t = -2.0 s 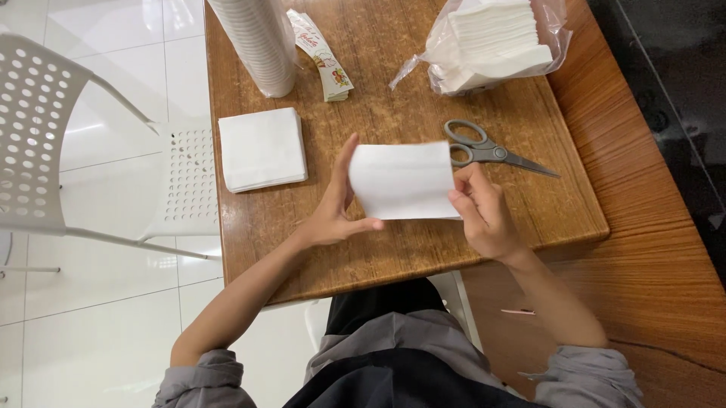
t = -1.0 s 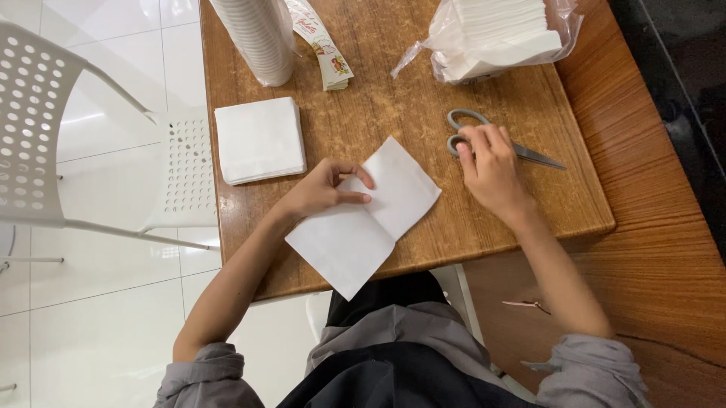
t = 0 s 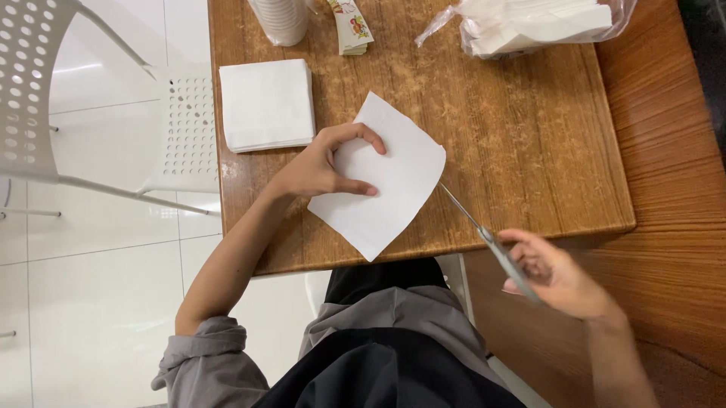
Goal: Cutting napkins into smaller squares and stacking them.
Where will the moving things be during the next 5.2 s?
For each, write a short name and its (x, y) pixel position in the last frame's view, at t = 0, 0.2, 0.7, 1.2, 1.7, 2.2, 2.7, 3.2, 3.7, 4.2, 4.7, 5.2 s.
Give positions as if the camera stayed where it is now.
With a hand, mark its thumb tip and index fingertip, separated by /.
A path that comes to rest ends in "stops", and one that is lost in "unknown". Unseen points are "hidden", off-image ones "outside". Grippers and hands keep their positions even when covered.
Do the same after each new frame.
grey-handled scissors: (488, 238) (466, 277) (440, 265) (437, 262) (437, 263) (437, 260) stops
white paper napkin: (379, 178) (391, 178) (388, 193) (387, 194) (386, 192) (385, 191) (383, 191) (384, 192) (384, 193) (382, 197) (400, 209) (400, 209)
left hand: (370, 196)/(379, 158) (366, 200)/(384, 152) (376, 215)/(403, 170) (380, 217)/(405, 171) (380, 216)/(404, 171) (377, 214)/(404, 171) (377, 214)/(405, 172) (377, 213)/(405, 172) (377, 214)/(406, 172) (376, 214)/(403, 171) (387, 234)/(418, 188) (390, 235)/(419, 187)
right hand: (510, 289)/(498, 236) (494, 345)/(455, 277) (478, 339)/(429, 270) (476, 339)/(428, 268) (476, 337)/(428, 267) (462, 320)/(430, 267) (460, 311)/(432, 268) (456, 303)/(433, 268) (452, 298)/(434, 268) (449, 301)/(436, 267) (454, 299)/(428, 264) (452, 295)/(429, 266)

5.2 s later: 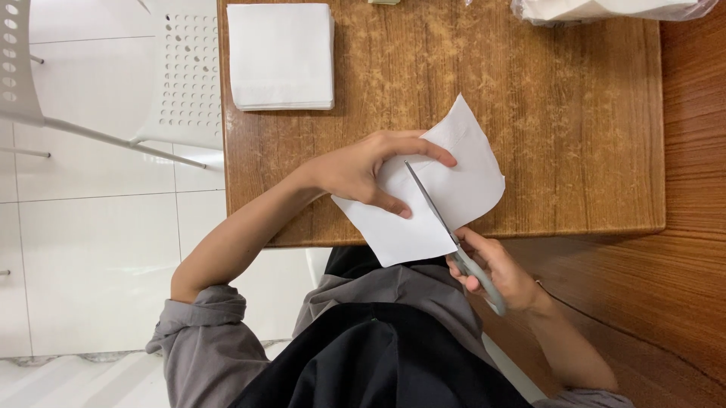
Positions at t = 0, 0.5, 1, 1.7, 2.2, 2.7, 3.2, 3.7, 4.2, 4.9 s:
grey-handled scissors: (454, 241) (452, 240) (451, 240) (447, 238) (444, 236) (443, 234) (440, 235) (564, 123) (577, 117) (577, 117)
white paper napkin: (423, 190) (423, 190) (422, 188) (417, 201) (420, 200) (421, 199) (421, 209) (415, 186) (417, 178) (416, 162)
left hand: (408, 217)/(447, 168) (407, 216)/(447, 166) (405, 213)/(446, 164) (407, 207)/(443, 167) (409, 208)/(443, 167) (411, 208)/(444, 166) (411, 214)/(447, 173) (399, 184)/(432, 154) (409, 172)/(432, 146) (415, 137)/(413, 124)
right hand: (469, 287)/(443, 251) (461, 285)/(442, 249) (456, 282)/(443, 245) (460, 287)/(440, 246) (452, 280)/(435, 248) (447, 279)/(437, 246) (450, 290)/(436, 241) (555, 149)/(579, 142) (463, 169)/(485, 114) (414, 188)/(420, 162)

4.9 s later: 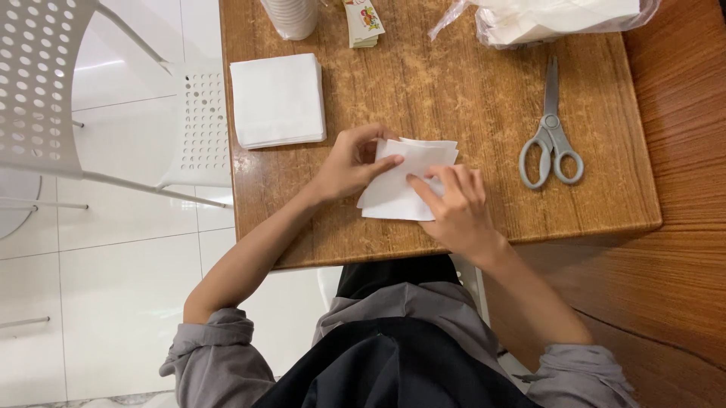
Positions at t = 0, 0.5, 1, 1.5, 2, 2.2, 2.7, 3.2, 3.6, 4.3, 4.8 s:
white paper napkin: (406, 179) (417, 150) (436, 144) (429, 126) (335, 68) (282, 69) (279, 89) (281, 93) (275, 101) stops
white paper napkin: hidden hidden hidden hidden hidden hidden hidden hidden hidden (574, 17) outside
left hand: (402, 156)/(399, 145) (382, 131)/(381, 129) (406, 165)/(388, 134) (403, 145)/(371, 94) (296, 86)/(276, 43) (241, 79)/(225, 49) (236, 98)/(231, 73) (246, 91)/(235, 88) (223, 72)/(208, 54) (213, 63)/(211, 54) (217, 63)/(215, 57)
right hand: (407, 204)/(411, 179) (442, 168)/(461, 152) (438, 142)/(449, 128) (423, 144)/(444, 115) (374, 98)/(371, 87) (328, 95)/(327, 90) (316, 109)/(322, 99) (324, 104)/(323, 77) (544, 11)/(528, 10) (605, 16)/(604, 20) outside

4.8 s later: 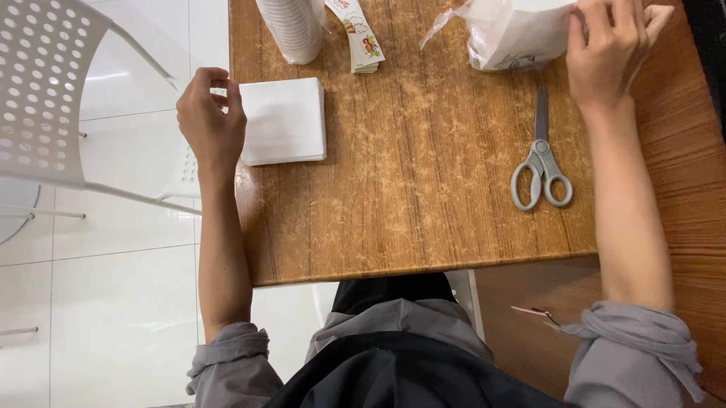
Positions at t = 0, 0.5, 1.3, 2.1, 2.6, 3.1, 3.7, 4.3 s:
grey-handled scissors: (541, 151) (541, 151) (541, 151) (541, 151) (541, 151) (541, 151) (542, 168) (477, 282)
white paper napkin: (542, 25) (539, 28) (538, 28) (543, 23) (550, 64) (413, 241) (402, 213) (383, 210)
left hand: (230, 86)/(229, 80) (231, 87)/(230, 80) (233, 87)/(231, 81) (233, 84)/(233, 79) (288, 97)/(281, 87) (392, 220)/(406, 162) (383, 196)/(402, 179) (381, 212)/(378, 179)
right hand: (578, 1)/(573, 5) outside/(570, 9) (576, 1)/(569, 5) outside (631, 50)/(626, 35) (434, 203)/(419, 201) (533, 205)/(548, 193) (488, 333)/(487, 282)

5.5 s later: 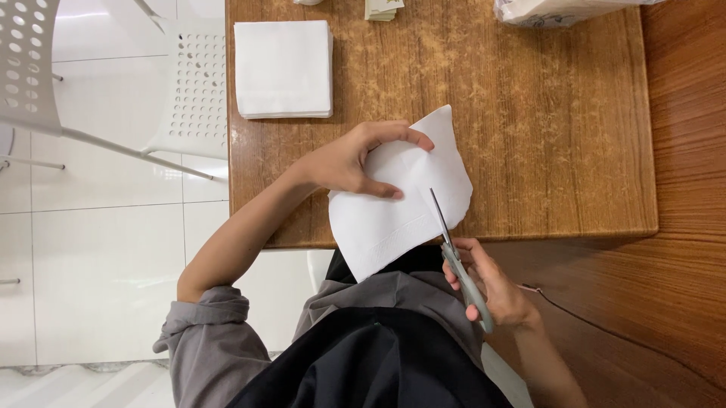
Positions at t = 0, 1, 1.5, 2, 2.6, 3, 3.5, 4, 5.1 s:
grey-handled scissors: (451, 255) (448, 251) (449, 250) (448, 248) (447, 246) (447, 256) (444, 246) (443, 245) (442, 240)
white paper napkin: (402, 195) (397, 193) (397, 191) (399, 189) (397, 189) (399, 192) (412, 205) stops
left hand: (400, 199)/(429, 153) (398, 195)/(427, 149) (397, 195)/(428, 148) (396, 195)/(427, 148) (396, 196)/(428, 149) (399, 202)/(433, 153) (405, 216)/(441, 168) (404, 219)/(439, 171) (405, 218)/(439, 165)
right hand: (468, 322)/(444, 246) (465, 310)/(447, 250) (459, 300)/(446, 251) (460, 298)/(446, 252) (454, 288)/(446, 251) (464, 302)/(442, 254) (457, 291)/(438, 242) (455, 290)/(436, 235) (445, 282)/(442, 245)

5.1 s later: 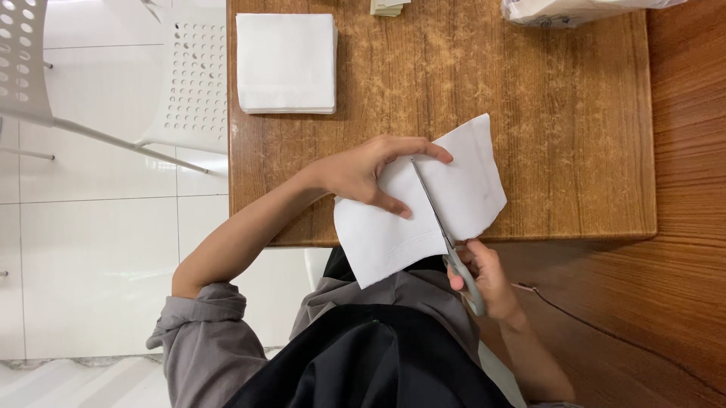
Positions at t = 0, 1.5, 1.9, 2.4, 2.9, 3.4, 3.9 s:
grey-handled scissors: (446, 239) (441, 237) (511, 193) (573, 149) (581, 148) stops
white paper napkin: (420, 204) (423, 210) (415, 196) (422, 186) (436, 167) (421, 170) (439, 136)
left hand: (410, 217)/(445, 164) (411, 216)/(447, 172) (407, 201)/(440, 160) (399, 188)/(429, 153) (411, 161)/(427, 116) (415, 147)/(407, 143) (404, 132)/(394, 88)
right hand: (446, 281)/(443, 244) (445, 289)/(434, 245) (497, 220)/(518, 201) (552, 167)/(572, 154) (507, 141)/(507, 137) (416, 196)/(419, 188) (473, 140)/(475, 138)

